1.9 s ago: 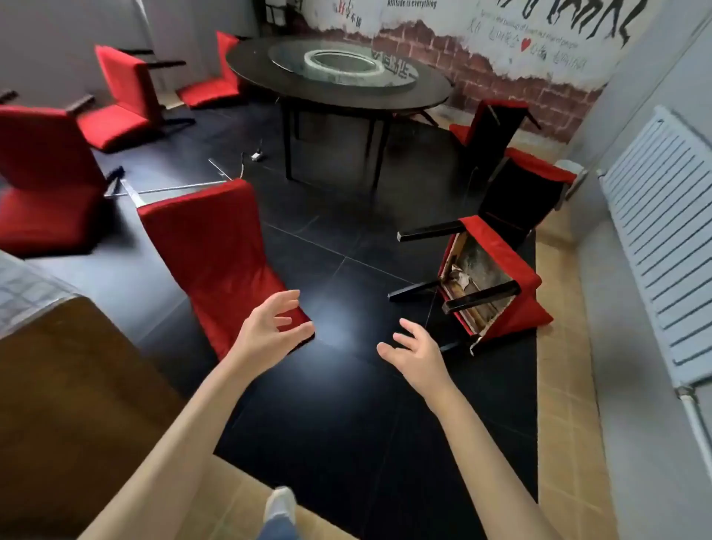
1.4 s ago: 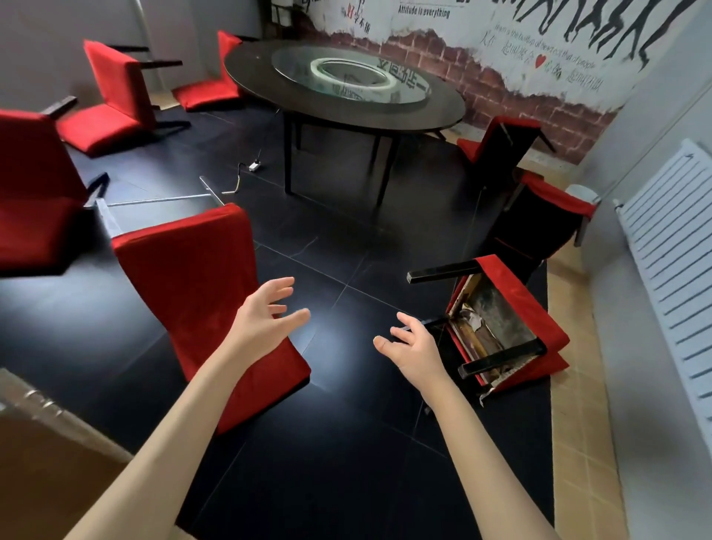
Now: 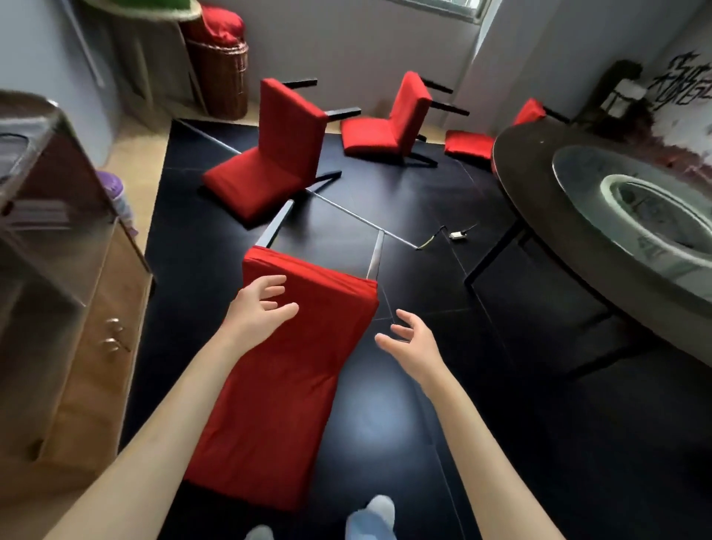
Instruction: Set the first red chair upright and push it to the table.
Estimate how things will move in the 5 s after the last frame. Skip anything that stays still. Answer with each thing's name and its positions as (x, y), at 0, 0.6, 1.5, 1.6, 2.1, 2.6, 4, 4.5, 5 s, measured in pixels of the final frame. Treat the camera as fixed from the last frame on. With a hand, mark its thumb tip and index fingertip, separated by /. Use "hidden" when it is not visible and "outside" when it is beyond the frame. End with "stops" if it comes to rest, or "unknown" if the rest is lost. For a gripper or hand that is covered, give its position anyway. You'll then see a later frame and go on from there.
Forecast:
left hand: (295, 306)/(286, 278) (298, 298)/(273, 286) (298, 419)/(273, 425) (298, 424)/(276, 431) (303, 436)/(282, 453) (308, 455)/(296, 494) (307, 445)/(309, 488) (303, 437)/(306, 475) (300, 447)/(308, 485)
right hand: (374, 336)/(396, 308) (358, 285)/(353, 262) (337, 383)/(333, 363) (334, 386)/(329, 367) (331, 393)/(325, 373) (324, 407)/(329, 379) (321, 401)/(340, 374) (315, 391)/(332, 360) (314, 394)/(328, 360)

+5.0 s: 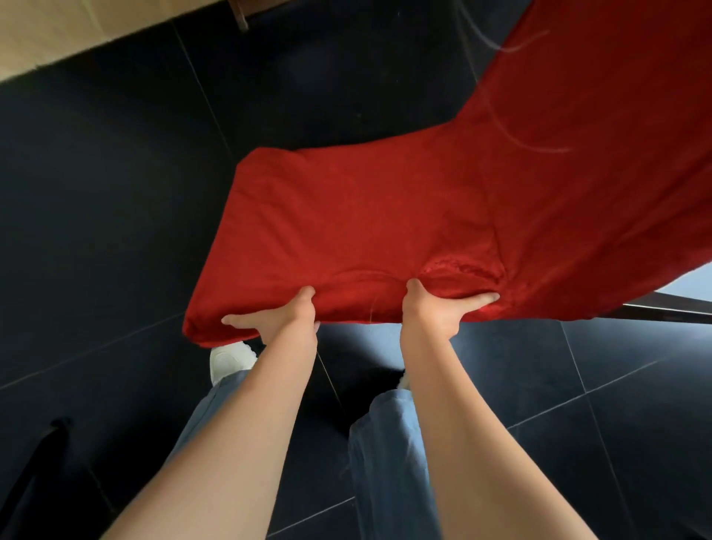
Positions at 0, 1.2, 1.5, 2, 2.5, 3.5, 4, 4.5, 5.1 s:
red chair with loose wrinkled cover: (489, 212) (454, 247) (439, 278) (436, 276) (434, 264) (446, 235) (438, 241) (427, 236) (422, 237)
left hand: (308, 280)/(256, 310) (282, 320)/(185, 348) (245, 335)/(138, 364) (237, 306)/(128, 314) (211, 255)/(88, 253) (222, 191)/(112, 179) (215, 194)/(119, 174) (94, 231)/(88, 161) (90, 236)/(89, 188)
right hand: (412, 283)/(495, 298) (360, 325)/(430, 327) (332, 345)/(405, 352) (326, 316)/(409, 321) (317, 278)/(395, 292) (323, 220)/(395, 237) (315, 222)/(390, 229) (193, 240)/(252, 170) (203, 248)/(250, 187)

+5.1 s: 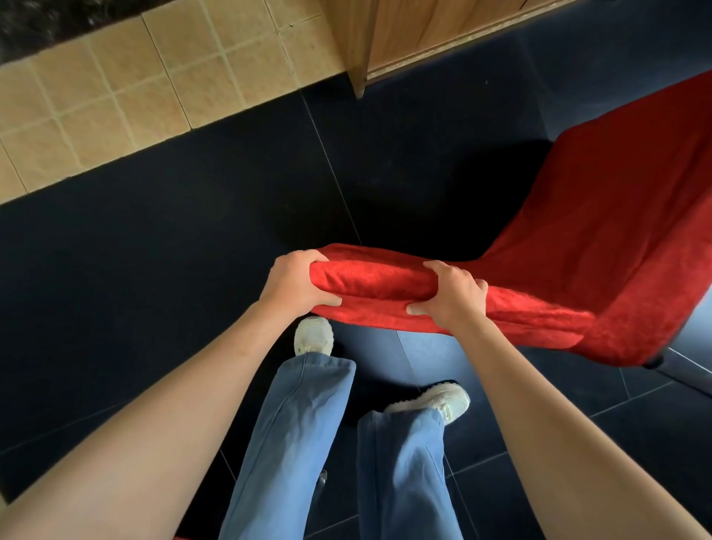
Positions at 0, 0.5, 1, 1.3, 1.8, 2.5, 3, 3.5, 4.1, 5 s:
red chair with loose wrinkled cover: (534, 287) (537, 283) (555, 270) (587, 250) (632, 241) (660, 243) (662, 244) outside outside outside
left hand: (342, 302)/(329, 265) (341, 299)/(328, 271) (351, 315)/(339, 262) (420, 332)/(406, 275) outside unknown
right hand: (404, 306)/(427, 258) (407, 299)/(428, 266) (464, 308)/(480, 274) (549, 334)/(566, 304) outside outside outside unknown

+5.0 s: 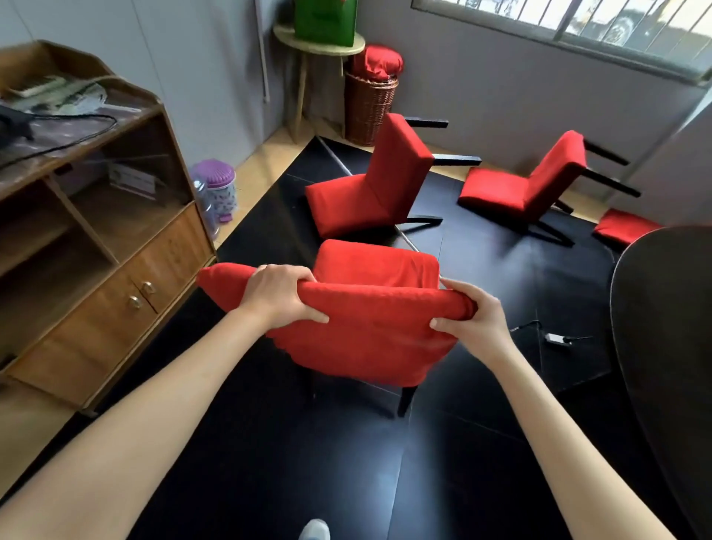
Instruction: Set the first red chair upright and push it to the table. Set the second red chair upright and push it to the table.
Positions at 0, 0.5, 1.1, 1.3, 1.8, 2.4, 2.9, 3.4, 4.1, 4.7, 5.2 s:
red chair with loose wrinkled cover: (362, 312) (363, 328) (354, 329) (351, 326) (360, 320) (390, 369) (390, 369) (390, 369) (390, 369) (390, 369) hidden
left hand: (334, 316)/(318, 287) (338, 320)/(329, 287) (334, 322)/(327, 287) (332, 321)/(328, 287) (328, 274)/(318, 245) (234, 188)/(231, 171) (243, 150)/(246, 139) (264, 112)/(266, 105) (307, 92)/(309, 88) (340, 87)/(339, 83) (344, 98)/(341, 94)
right hand: (427, 329)/(439, 282) (421, 357)/(434, 319) (416, 359)/(433, 330) (418, 358)/(435, 329) (402, 318)/(410, 289) (284, 228)/(301, 210) (272, 195)/(296, 187) (291, 144)/(313, 142) (328, 114)/(346, 116) (361, 103)/(374, 105) (364, 108)/(374, 110)

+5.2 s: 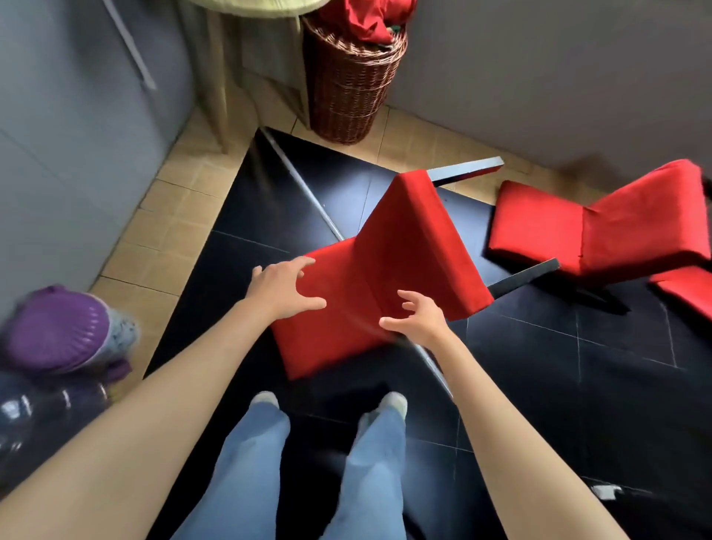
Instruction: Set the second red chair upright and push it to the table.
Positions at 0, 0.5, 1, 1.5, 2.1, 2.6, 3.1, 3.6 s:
red chair with smooth fitted cover: (373, 278) (373, 278) (373, 278) (373, 278) (373, 294) stops
left hand: (327, 300)/(314, 258) (345, 308)/(319, 280) (352, 344)/(325, 328) (342, 356)/(314, 350) (329, 351)/(304, 376) (333, 344)/(310, 375) stops
right hand: (378, 321)/(398, 292) (397, 319)/(404, 293) (381, 338)/(388, 316) (364, 346)/(378, 329) (358, 336)/(391, 332) stops

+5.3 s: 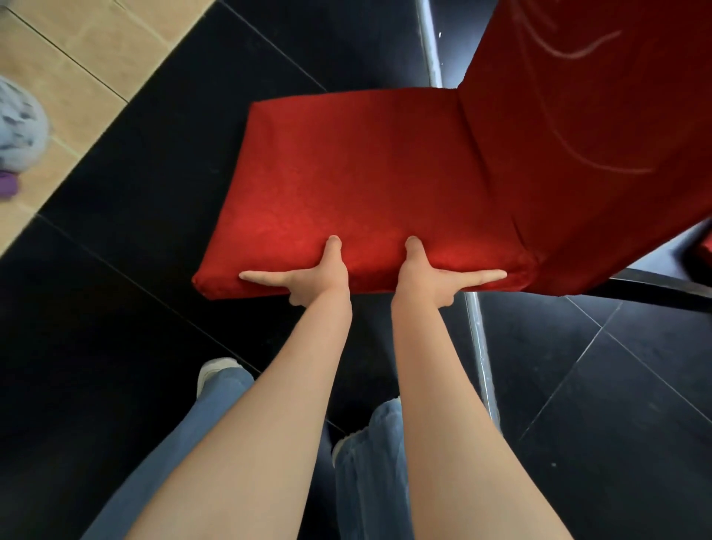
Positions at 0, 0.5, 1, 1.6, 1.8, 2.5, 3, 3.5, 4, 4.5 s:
red chair with smooth fitted cover: (495, 184) (429, 261) (375, 303) (399, 239) (411, 210) (435, 68) (435, 63) (365, 10) (334, 36) (343, 39)
left hand: (336, 235)/(245, 281) (243, 311)/(129, 358) (182, 337)/(53, 375) (186, 251)/(24, 288) (192, 213)/(29, 248) (209, 109)/(33, 117) (205, 98)/(37, 113) (37, 186)/outside (54, 186)/(42, 94) (37, 170)/(37, 92)

